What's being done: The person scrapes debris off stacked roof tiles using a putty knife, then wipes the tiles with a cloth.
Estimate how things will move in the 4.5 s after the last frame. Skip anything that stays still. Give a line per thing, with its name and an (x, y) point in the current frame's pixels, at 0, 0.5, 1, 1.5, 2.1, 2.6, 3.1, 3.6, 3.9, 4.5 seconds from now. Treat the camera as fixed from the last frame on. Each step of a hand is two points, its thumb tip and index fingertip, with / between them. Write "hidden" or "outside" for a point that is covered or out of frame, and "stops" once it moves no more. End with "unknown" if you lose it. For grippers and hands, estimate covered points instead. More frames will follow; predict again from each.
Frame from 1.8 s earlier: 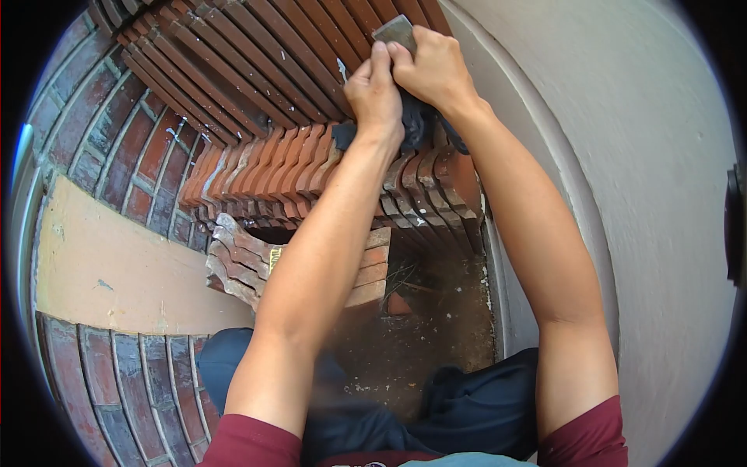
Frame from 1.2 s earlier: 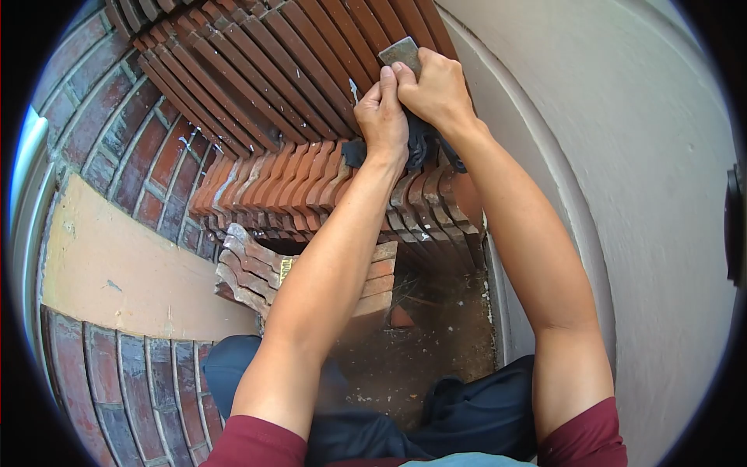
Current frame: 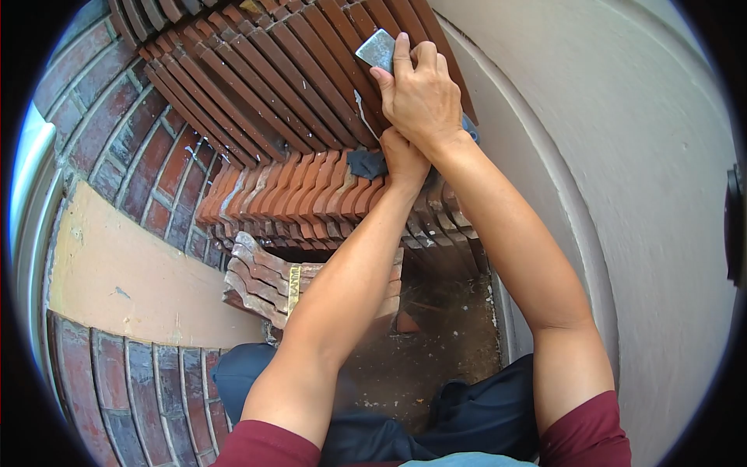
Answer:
metal putty knife with blue handle: (381, 51) (380, 48) (432, 36) (469, 12) (485, 24) (494, 47) (398, 51) (383, 50) (385, 53) (376, 43)
dark blue-grey cloth: (373, 163) (373, 163) (386, 161) (373, 40) (380, 59) (390, 150) (351, 161) stops
left hand: (431, 117)/(423, 124) (433, 120)/(427, 130) (446, 162)/(445, 146) (372, 10)/(370, 0) (374, 2)/outside (417, 129)/(423, 123) (415, 113)/(410, 77) (416, 120)/(412, 92) (417, 119)/(413, 93) (416, 126)/(416, 104)
right hand: (373, 70)/(405, 39) (374, 66)/(402, 33) (429, 50)/(457, 29) (464, 22)/(484, 16) (482, 30)/(496, 31) (489, 53)/(509, 40) (396, 70)/(414, 32) (381, 67)/(400, 34) (380, 71)/(400, 37) (374, 61)/(396, 31)

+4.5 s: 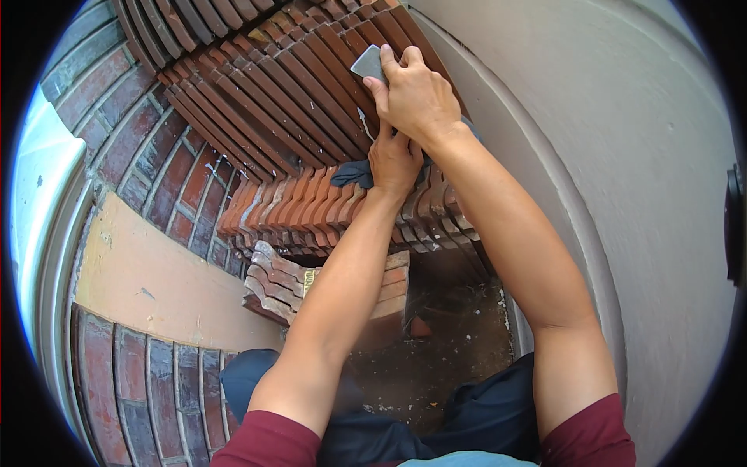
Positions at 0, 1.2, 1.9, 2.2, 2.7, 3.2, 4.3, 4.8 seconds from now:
metal putty knife with blue handle: (371, 64) (444, 41) (370, 57) (361, 45) (360, 45) (352, 39) (355, 43) (399, 33)
dark blue-grey cloth: (358, 174) (417, 134) (344, 172) (344, 172) (344, 172) (344, 172) (344, 172) (404, 122)
left hand: (416, 137)/(415, 117) (408, 106)/(411, 98) (398, 119)/(373, 85) (395, 113)/(380, 86) (405, 110)/(385, 80) (410, 106)/(384, 77) (432, 110)/(417, 84) (397, 91)/(382, 83)
right hand: (370, 81)/(389, 52) (438, 52)/(462, 34) (368, 67)/(381, 60) (360, 55)/(373, 51) (361, 55)/(372, 48) (359, 54)/(368, 49) (366, 50)/(368, 41) (401, 41)/(410, 32)

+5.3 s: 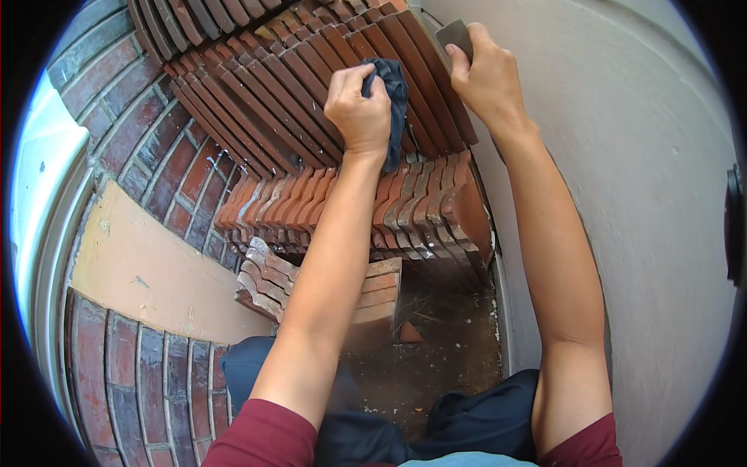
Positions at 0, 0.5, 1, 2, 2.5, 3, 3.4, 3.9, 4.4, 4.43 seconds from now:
metal putty knife with blue handle: (455, 39) (453, 43) (448, 47) (404, 53) (398, 59) (397, 54) stops
dark blue-grey cloth: (391, 103) (394, 112) (379, 160) (365, 168) (369, 180) stops
left hand: (371, 73)/(369, 63) (376, 80)/(373, 69) (423, 124)/(425, 122) (391, 176)/(403, 158) (403, 141)/(400, 96) (403, 133)/(405, 92) stops
right hand: (454, 45)/(465, 39) (450, 49)/(464, 45) (445, 53)/(460, 49) (396, 67)/(424, 39) (392, 72)/(421, 39) (393, 70)/(418, 35) (391, 70)/(416, 34) (392, 72)/(416, 34) (389, 68)/(414, 32) (388, 67)/(413, 31)

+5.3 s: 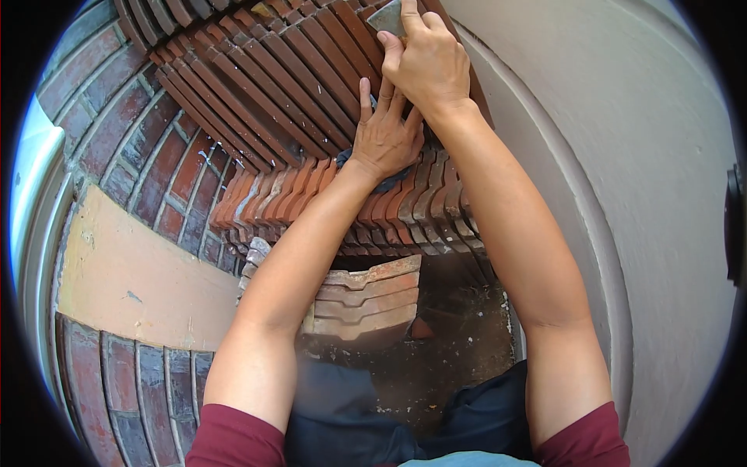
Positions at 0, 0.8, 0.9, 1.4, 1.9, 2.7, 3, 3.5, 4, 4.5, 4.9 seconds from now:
metal putty knife with blue handle: (389, 19) (378, 26) (377, 25) (411, 8) (381, 18) (395, 37) (389, 18) (389, 23) (380, 14) (397, 43) (381, 13)
dark blue-grey cloth: (378, 172) (378, 172) (362, 159) (383, 107) (369, 94) (393, 92) (382, 54) (382, 50) (379, 39) (394, 66) (379, 36)
left hand: (425, 130)/(428, 90) (417, 171)/(424, 161) (420, 171)/(425, 156) (369, 71)/(358, 67) (343, 38)/(333, 39) (387, 48)/(378, 35) (381, 41)/(368, 26) (377, 49)/(369, 31) (418, 61)/(360, 24) (429, 99)/(381, 54) (416, 59)/(364, 22)
right hand: (387, 37)/outside (381, 39)/(383, 2) (384, 40)/(383, 4) (413, 22)/(428, 13) (381, 32)/(397, 25) (394, 59)/(409, 54) (387, 39)/(401, 36) (384, 50)/(401, 45) (378, 47)/(392, 38) (383, 72)/(405, 66) (372, 45)/(394, 36)

